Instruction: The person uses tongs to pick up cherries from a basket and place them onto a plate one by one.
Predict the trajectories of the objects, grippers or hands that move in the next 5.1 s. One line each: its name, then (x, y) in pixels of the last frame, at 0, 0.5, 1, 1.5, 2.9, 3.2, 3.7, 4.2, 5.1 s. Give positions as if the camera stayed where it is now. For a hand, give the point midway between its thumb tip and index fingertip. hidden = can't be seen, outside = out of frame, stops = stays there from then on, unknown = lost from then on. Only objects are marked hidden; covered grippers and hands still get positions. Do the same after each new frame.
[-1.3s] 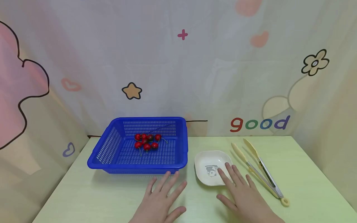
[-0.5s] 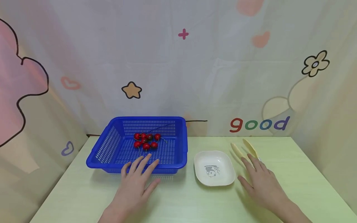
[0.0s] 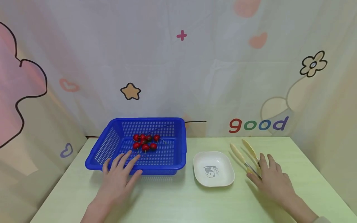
yellow-tipped metal tongs: (255, 167) (256, 168) (255, 167) (253, 165) (240, 146) (233, 140) (217, 134) (199, 132) (175, 138)
left hand: (145, 159) (133, 156) (132, 159) (132, 163) stops
right hand: (251, 160) (252, 163) (252, 163) (252, 162) (240, 145) (233, 141) (218, 136) (201, 134) (178, 138)

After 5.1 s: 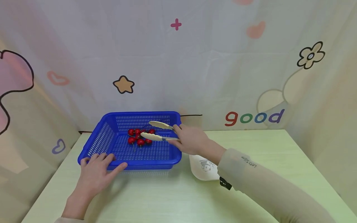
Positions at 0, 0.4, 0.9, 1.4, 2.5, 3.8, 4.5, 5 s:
yellow-tipped metal tongs: (169, 134) (165, 136) (162, 140) (162, 141) (163, 136) (175, 135) (198, 142) (214, 150)
red cherry: (148, 141) (148, 141) (148, 141) (148, 141) (147, 134) (153, 130) (172, 133) (188, 139)
right hand: (174, 133) (169, 135) (166, 139) (169, 143) (167, 137) (181, 136) (203, 143) (216, 150)

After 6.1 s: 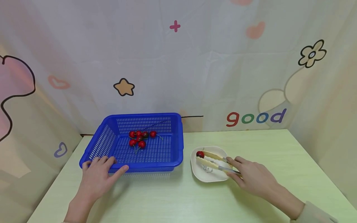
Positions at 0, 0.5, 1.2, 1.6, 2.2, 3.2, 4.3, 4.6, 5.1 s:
yellow-tipped metal tongs: (223, 165) (220, 163) (218, 158) (219, 156) (218, 152) (206, 136) (178, 129) (172, 128) (166, 129)
right hand: (225, 163) (223, 162) (220, 158) (223, 155) (222, 151) (210, 136) (181, 128) (176, 127) (171, 128)

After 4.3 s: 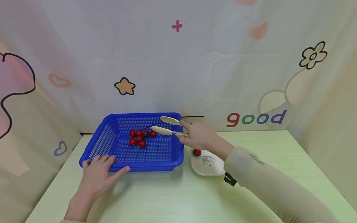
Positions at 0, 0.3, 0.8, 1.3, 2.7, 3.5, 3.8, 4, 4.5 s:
yellow-tipped metal tongs: (178, 129) (172, 128) (167, 129) (164, 132) (162, 134) (161, 134) (162, 132) (163, 133) (170, 133)
red cherry: (153, 134) (153, 134) (153, 134) (153, 134) (150, 132) (145, 130) (143, 128) (144, 128) (149, 126)
right hand: (182, 128) (177, 127) (171, 128) (168, 131) (167, 134) (166, 132) (167, 132) (168, 132) (177, 134)

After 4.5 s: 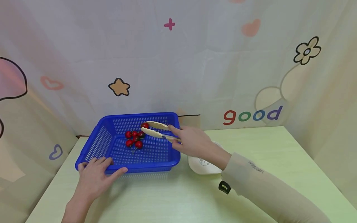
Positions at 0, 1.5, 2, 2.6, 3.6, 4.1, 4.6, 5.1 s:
yellow-tipped metal tongs: (167, 133) (202, 143) (216, 147) (223, 155) (221, 154) (219, 149) (213, 140) (195, 137)
red cherry: (145, 126) (178, 130) (194, 133) (202, 143) (202, 154) stops
right hand: (173, 133) (207, 144) (221, 148) (226, 154) (224, 152) (223, 147) (217, 141) (200, 139)

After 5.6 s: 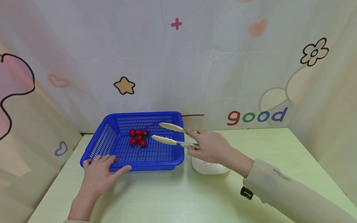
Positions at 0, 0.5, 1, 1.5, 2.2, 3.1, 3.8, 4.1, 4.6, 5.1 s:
yellow-tipped metal tongs: (182, 137) (168, 137) (159, 137) (158, 141) (157, 142) (159, 133) (167, 133) (174, 134) (187, 133) (198, 135)
red cherry: (142, 143) (142, 143) (142, 143) (142, 143) (143, 141) (141, 129) (145, 128) (151, 127) (163, 124) (174, 125)
right hand: (187, 137) (174, 135) (165, 136) (166, 144) (166, 144) (165, 133) (174, 134) (181, 135) (193, 135) (204, 137)

